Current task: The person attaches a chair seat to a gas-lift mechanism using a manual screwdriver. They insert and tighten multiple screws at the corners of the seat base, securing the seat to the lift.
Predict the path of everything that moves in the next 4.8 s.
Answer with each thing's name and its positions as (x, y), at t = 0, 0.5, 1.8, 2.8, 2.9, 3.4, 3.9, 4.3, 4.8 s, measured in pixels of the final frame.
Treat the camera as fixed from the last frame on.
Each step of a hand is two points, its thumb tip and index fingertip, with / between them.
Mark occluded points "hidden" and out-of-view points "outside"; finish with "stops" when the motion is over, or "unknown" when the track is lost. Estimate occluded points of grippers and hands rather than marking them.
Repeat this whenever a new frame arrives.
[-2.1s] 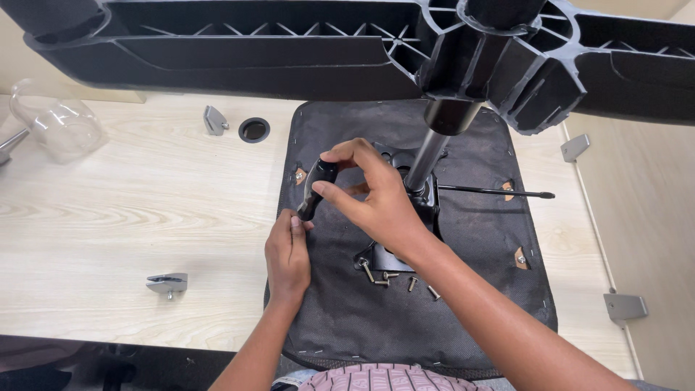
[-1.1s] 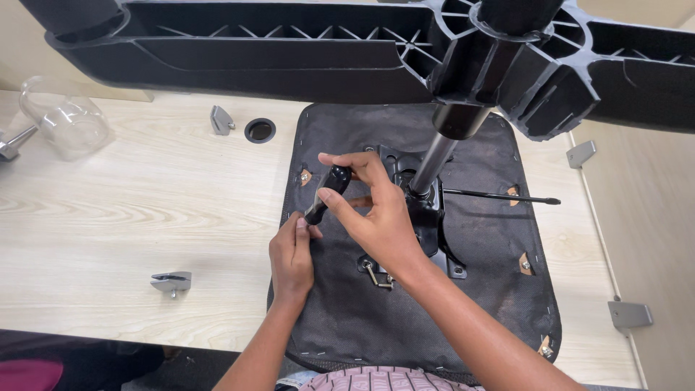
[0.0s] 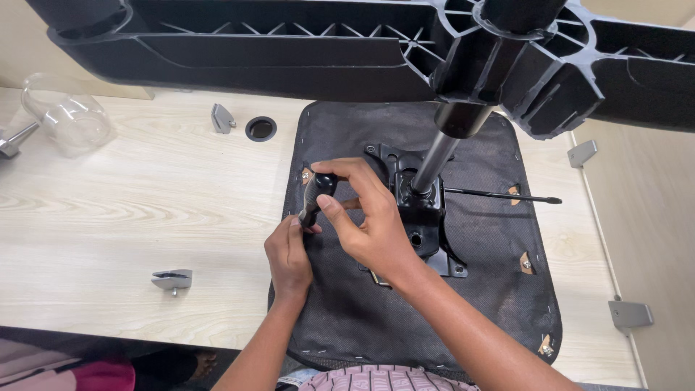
black-handled screwdriver: (315, 199) (315, 198) (337, 191) (322, 199) (320, 202) (313, 201) (307, 202) (301, 200) (300, 199)
left hand: (292, 218)/(317, 228) (292, 216)/(313, 225) (294, 236)/(302, 230) (302, 245)/(288, 237) (302, 246)/(288, 237) (302, 245)/(290, 240) (303, 245)/(290, 240) (303, 245)/(293, 241) (306, 239)/(293, 241)
right hand: (320, 197)/(314, 168) (313, 196)/(311, 168) (332, 181)/(336, 155) (320, 199)/(327, 163) (315, 201)/(322, 166) (306, 203)/(309, 171) (300, 203)/(304, 170) (294, 201)/(294, 170) (291, 199)/(295, 164)

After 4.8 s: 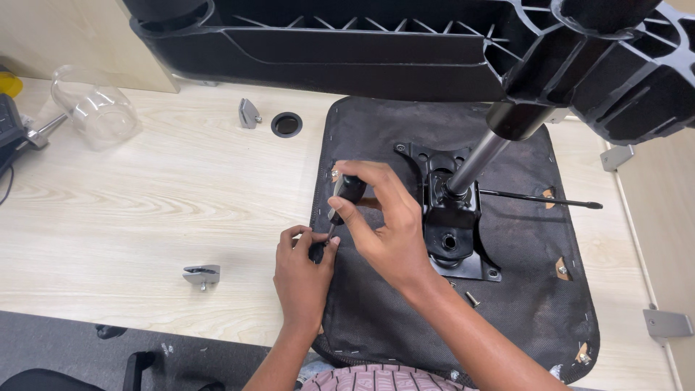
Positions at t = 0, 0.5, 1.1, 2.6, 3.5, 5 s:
left hand: (335, 241)/(322, 242) (336, 243)/(325, 242) (336, 245)/(325, 241) (335, 246)/(324, 244) (332, 247)/(323, 244) (343, 254)/(314, 235)
right hand: (334, 201)/(340, 166) (330, 202)/(338, 167) (324, 211)/(327, 174) (314, 214)/(321, 179) (325, 211)/(326, 174) (319, 212)/(319, 184)

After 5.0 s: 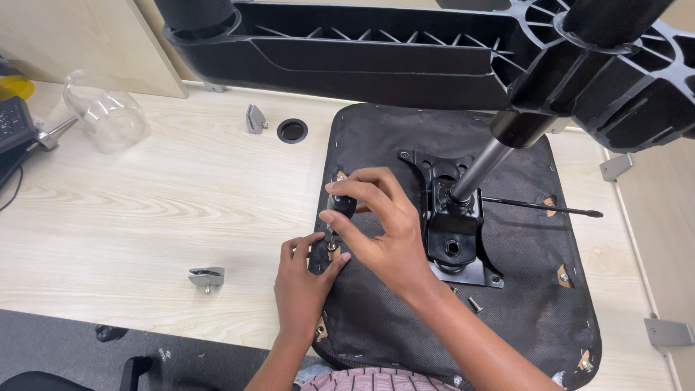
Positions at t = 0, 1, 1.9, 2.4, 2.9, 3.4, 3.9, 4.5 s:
black-handled screwdriver: (340, 209) (347, 212) (344, 210) (355, 209) (345, 210) stops
left hand: (350, 258)/(321, 239) (365, 260)/(336, 212) stops
right hand: (329, 216)/(330, 188) (342, 210)/(350, 180) (344, 212)/(341, 184) (344, 206)/(366, 191) (342, 206)/(348, 184) (353, 204)/(349, 184) (331, 209)/(339, 185) (349, 202)/(339, 181)

